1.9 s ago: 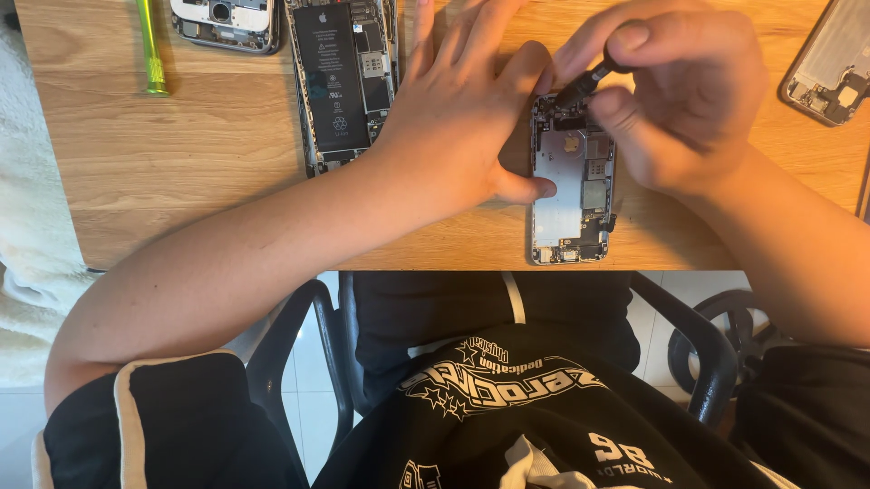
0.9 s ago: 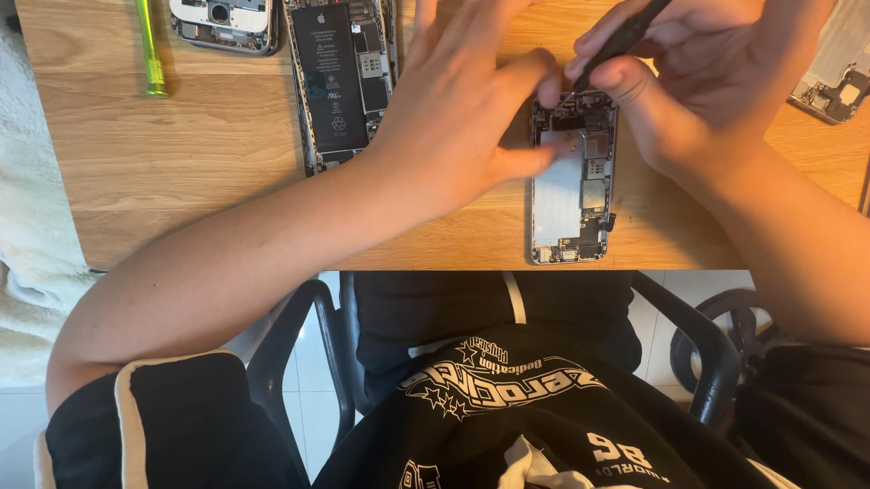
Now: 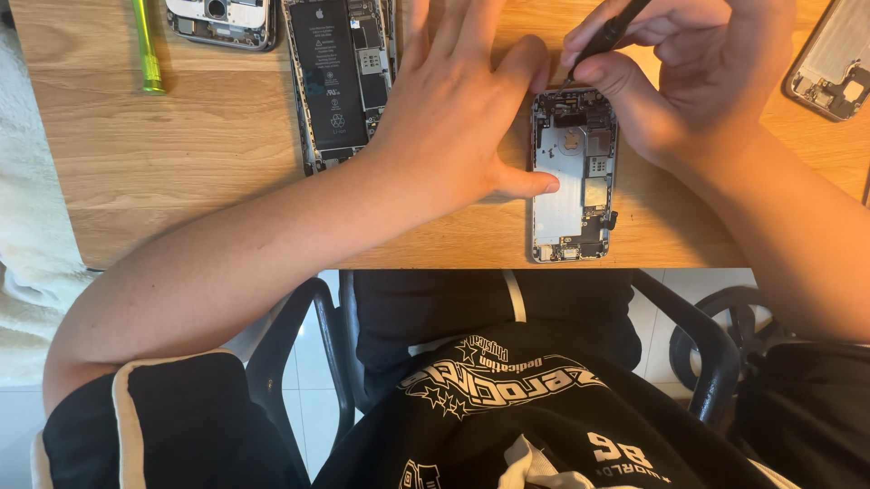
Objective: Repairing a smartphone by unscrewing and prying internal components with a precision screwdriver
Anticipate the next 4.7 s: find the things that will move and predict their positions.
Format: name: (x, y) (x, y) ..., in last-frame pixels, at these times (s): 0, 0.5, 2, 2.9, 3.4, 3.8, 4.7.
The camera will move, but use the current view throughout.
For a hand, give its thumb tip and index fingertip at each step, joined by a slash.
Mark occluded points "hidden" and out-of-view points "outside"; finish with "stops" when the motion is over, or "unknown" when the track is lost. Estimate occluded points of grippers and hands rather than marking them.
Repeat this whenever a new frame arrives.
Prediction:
black precision screwdriver: (608, 35) (599, 48) (601, 51) (609, 46) (601, 37) (596, 36) hidden
left hand: (552, 192)/(520, 84) (551, 193)/(522, 85) (551, 192)/(519, 84) (553, 146)/(546, 108) (512, 111)/(529, 110) (493, 106)/(513, 123) (502, 111)/(526, 114)
right hand: (579, 53)/outside (578, 53)/(617, 28) (575, 60)/(634, 14) (563, 55)/(601, 56) (580, 49)/outside (588, 31)/(602, 36) unknown

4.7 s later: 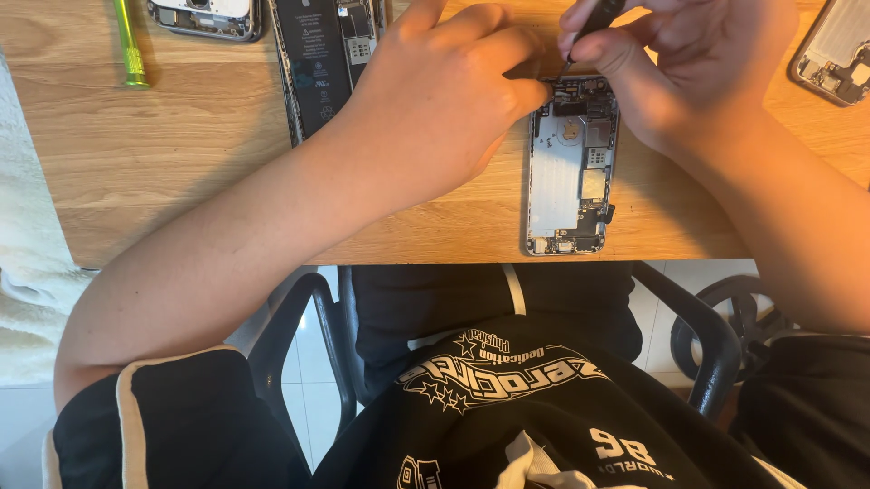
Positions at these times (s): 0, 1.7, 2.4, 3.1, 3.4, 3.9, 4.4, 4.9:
black precision screwdriver: hidden (666, 8) (680, 20) (676, 37) (682, 25) (684, 30) (677, 37) (683, 55)
left hand: (495, 101)/(520, 103) (542, 177)/(574, 78) (544, 179)/(556, 60) (543, 178)/(559, 64) (545, 183)/(560, 61) (542, 181)/(551, 64) stops

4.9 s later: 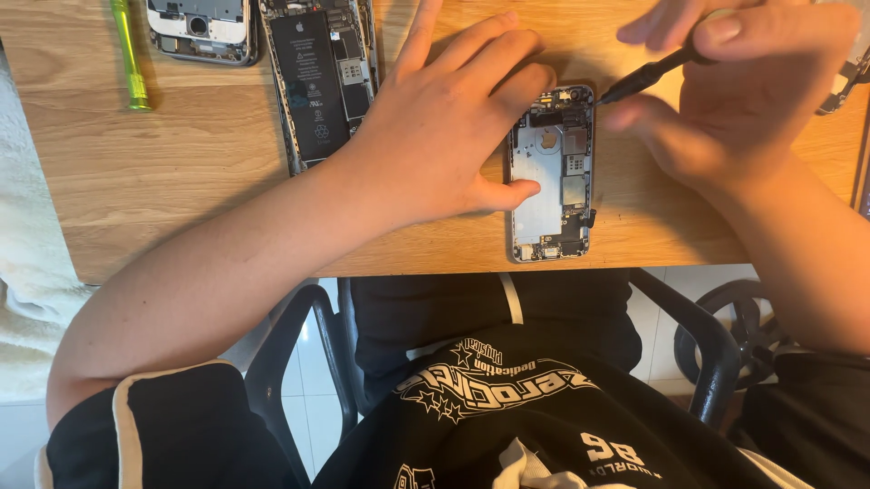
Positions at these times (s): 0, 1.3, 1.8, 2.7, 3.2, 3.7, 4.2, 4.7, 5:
black precision screwdriver: (655, 71) (658, 47) (645, 57) (625, 43) (625, 49) (618, 82) (627, 79) (630, 74) (643, 61)
left hand: (530, 194)/(534, 84) (537, 190)/(547, 79) (544, 136)/(536, 133) (522, 143)/(537, 147) (520, 156)/(532, 152) (531, 169)/(543, 94) (525, 173)/(523, 93) (552, 168)/(533, 145) (533, 152)/(529, 151)
right hand: (615, 121)/(727, 37) (639, 51)/outside (632, 83)/outside (604, 56)/(665, 34) (604, 59)/(683, 31) (627, 83)/(660, 63) (589, 102)/(684, 28) (594, 123)/outside (640, 73)/(762, 7)

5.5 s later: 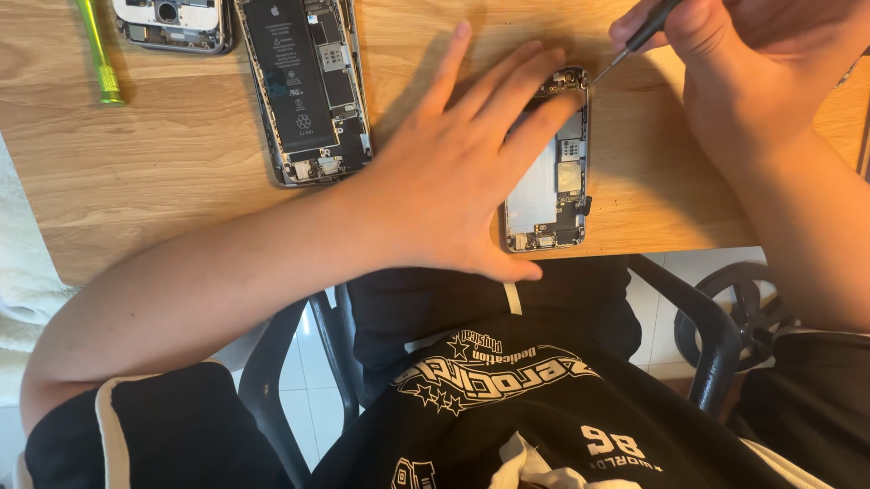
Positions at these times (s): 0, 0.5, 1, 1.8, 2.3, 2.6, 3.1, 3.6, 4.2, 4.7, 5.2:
black precision screwdriver: (647, 29) (644, 58) (621, 90) (629, 110) (619, 113) (620, 111) (613, 115) (649, 62) (654, 71) (601, 137) (610, 160)
open silver phone chassis without battery: (545, 159) (534, 124) stops
left hand: (541, 283)/(578, 89) (523, 239)/(552, 58) (519, 237)/(550, 54) (528, 221)/(556, 23) (527, 219)/(555, 25) (530, 220)/(555, 25) (530, 222)/(552, 24) (531, 222)/(550, 23) (538, 122)/(507, 123) (507, 121)/(508, 122) (503, 155)/(523, 130)
right hand: (684, 6)/(681, 17) (608, 85)/outside (587, 123)/(658, 50) (613, 128)/(642, 120) (588, 134)/(655, 106) (609, 122)/(655, 100) (573, 147)/(654, 114) (611, 80)/outside (608, 98)/outside (594, 175)/(633, 116) (602, 210)/(630, 176)

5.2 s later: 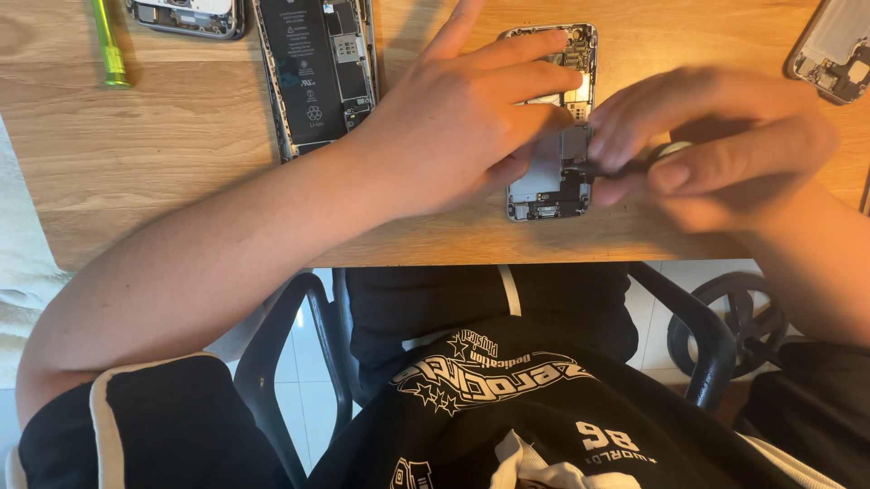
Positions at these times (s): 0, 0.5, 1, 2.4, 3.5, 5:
black precision screwdriver: (628, 166) (619, 166) (611, 167) (621, 124) (677, 126) (654, 153)
left hand: (516, 155)/(539, 131) (513, 141)/(552, 138) (508, 143)/(521, 159) (537, 189)/(546, 140) (521, 111)/(531, 124) (519, 153)/(554, 136)
right hand: (615, 216)/(649, 183) (605, 226)/(657, 177) (641, 188)/(634, 186) (601, 170)/(658, 92) (662, 150)/(759, 85) (644, 166)/(700, 150)

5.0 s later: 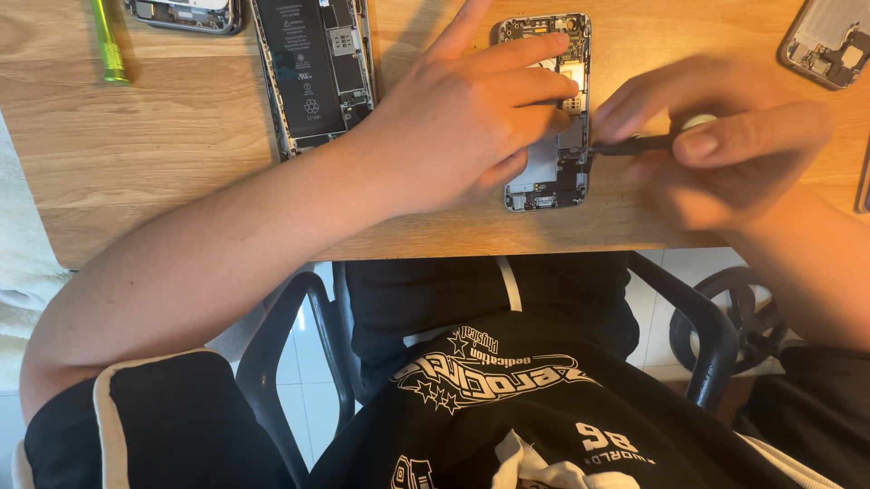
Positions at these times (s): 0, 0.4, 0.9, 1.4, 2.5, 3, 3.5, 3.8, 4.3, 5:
black precision screwdriver: (644, 143) (644, 140) (646, 136) (670, 95) (632, 123) (622, 146) (602, 168) (600, 169) (603, 184) (603, 193)
left hand: (513, 147)/(547, 129) (518, 145)/(558, 132) (512, 147)/(560, 132) (539, 155)/(561, 136) (519, 170)/(550, 146) (521, 150)/(538, 143) (521, 142)/(555, 142) (521, 147)/(557, 141) (514, 167)/(552, 142) (513, 154)/(542, 139)
right hand: (635, 156)/(689, 137) (621, 154)/(686, 140) (610, 160)/(707, 132) (626, 98)/(757, 2) (601, 154)/(665, 87) (603, 187)/(660, 123) (607, 199)/(570, 173) (625, 185)/(564, 178) (568, 224)/(631, 192) (582, 222)/(641, 205)

